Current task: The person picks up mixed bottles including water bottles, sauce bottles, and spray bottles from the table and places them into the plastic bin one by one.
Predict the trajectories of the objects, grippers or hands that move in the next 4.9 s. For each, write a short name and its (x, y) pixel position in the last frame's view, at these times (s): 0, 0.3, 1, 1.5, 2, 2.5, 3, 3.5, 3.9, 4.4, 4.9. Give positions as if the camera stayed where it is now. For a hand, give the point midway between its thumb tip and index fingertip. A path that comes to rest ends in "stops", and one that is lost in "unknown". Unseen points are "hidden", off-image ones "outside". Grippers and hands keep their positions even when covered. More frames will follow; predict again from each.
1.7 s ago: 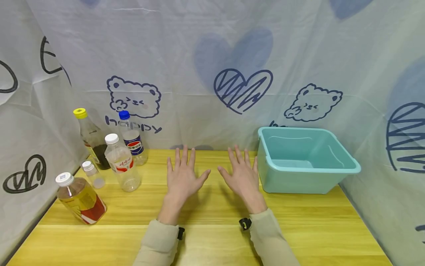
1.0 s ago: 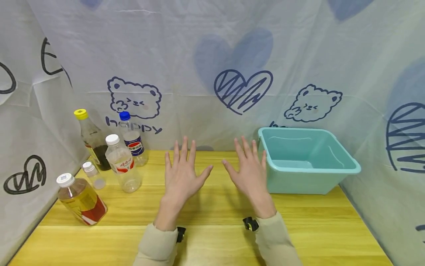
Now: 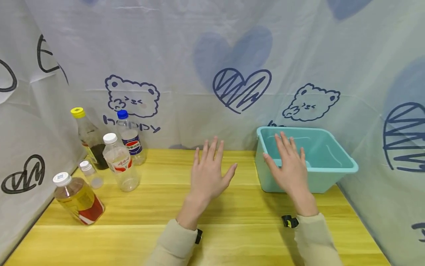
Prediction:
teal plastic bin: (303, 160) (303, 160) (303, 160) (303, 160) (299, 160) (298, 160) (289, 163) (271, 167) (250, 169) (226, 172) (217, 171)
left hand: (227, 151) (236, 151) (256, 152) (270, 152) (272, 152) (270, 153) (257, 156) (235, 159) (213, 163) (190, 168) (179, 167)
right hand: (266, 144) (279, 145) (317, 150) (331, 149) (331, 150) (330, 153) (322, 159) (304, 165) (284, 167) (262, 170) (253, 169)

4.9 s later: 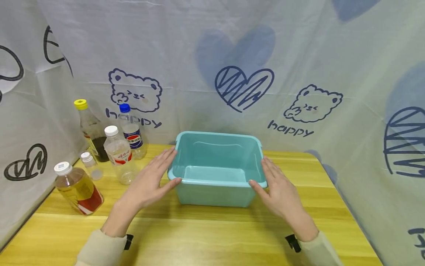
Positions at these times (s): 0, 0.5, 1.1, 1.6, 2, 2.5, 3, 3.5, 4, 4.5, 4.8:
tea bottle with yellow and red label: (79, 189) (79, 189) (79, 189) (79, 189) (79, 189) (80, 189) (81, 188) (86, 180) (99, 170) (116, 156) (125, 148)
left hand: (179, 162) (139, 152) (67, 158) (60, 170) (72, 173) (74, 175) (73, 173) (79, 169) (92, 160) (107, 147) (115, 138)

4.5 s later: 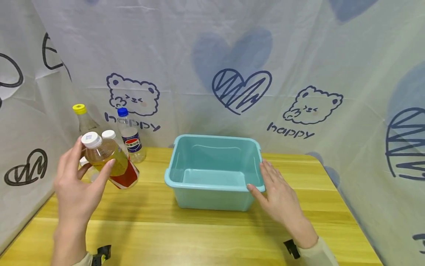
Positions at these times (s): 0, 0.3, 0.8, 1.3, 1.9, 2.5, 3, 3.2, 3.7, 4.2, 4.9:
tea bottle with yellow and red label: (111, 161) (120, 153) (139, 136) (166, 125) (202, 121) (227, 127) (239, 142) (241, 148) (240, 160) (241, 164) (240, 164)
left hand: (103, 151) (111, 143) (132, 124) (160, 111) (199, 109) (227, 114) (238, 128) (241, 136) (242, 148) (242, 152) (243, 141)

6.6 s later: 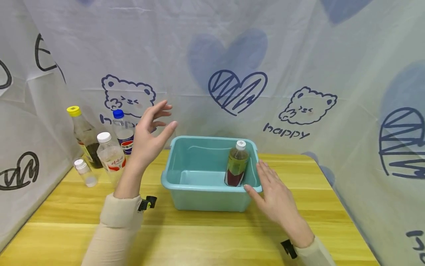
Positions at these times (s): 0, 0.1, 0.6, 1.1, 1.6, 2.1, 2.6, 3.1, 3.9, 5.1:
clear water bottle with red and white label: (114, 161) (114, 161) (114, 161) (114, 161) (114, 161) (115, 162) (117, 161) (118, 158) (121, 142) (158, 124)
left hand: (172, 114) (165, 117) (128, 130) (106, 137) (104, 143) (110, 148) (113, 148) (114, 146) (117, 137) (153, 123)

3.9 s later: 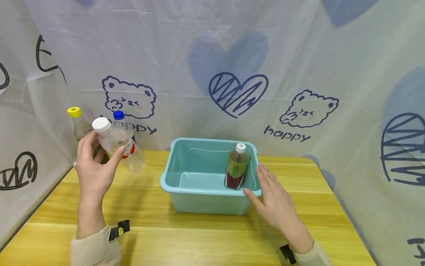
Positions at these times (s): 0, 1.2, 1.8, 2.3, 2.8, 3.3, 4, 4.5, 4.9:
clear water bottle with red and white label: (120, 145) (157, 128) (190, 136) (205, 148) (211, 157) (215, 162) stops
left hand: (116, 139) (152, 126) (183, 131) (203, 140) (207, 146) (213, 151) (215, 148) (213, 147) (205, 135)

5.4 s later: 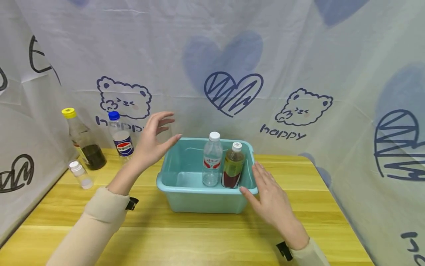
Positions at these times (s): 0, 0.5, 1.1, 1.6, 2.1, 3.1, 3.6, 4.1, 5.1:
small clear bottle with white cap: (81, 175) (81, 175) (81, 175) (81, 175) (81, 175) (81, 175) (85, 173) (95, 166) (125, 148)
left hand: (177, 125) (130, 128) (92, 147) (82, 158) (82, 160) (85, 164) (87, 161) (96, 154) (124, 138)

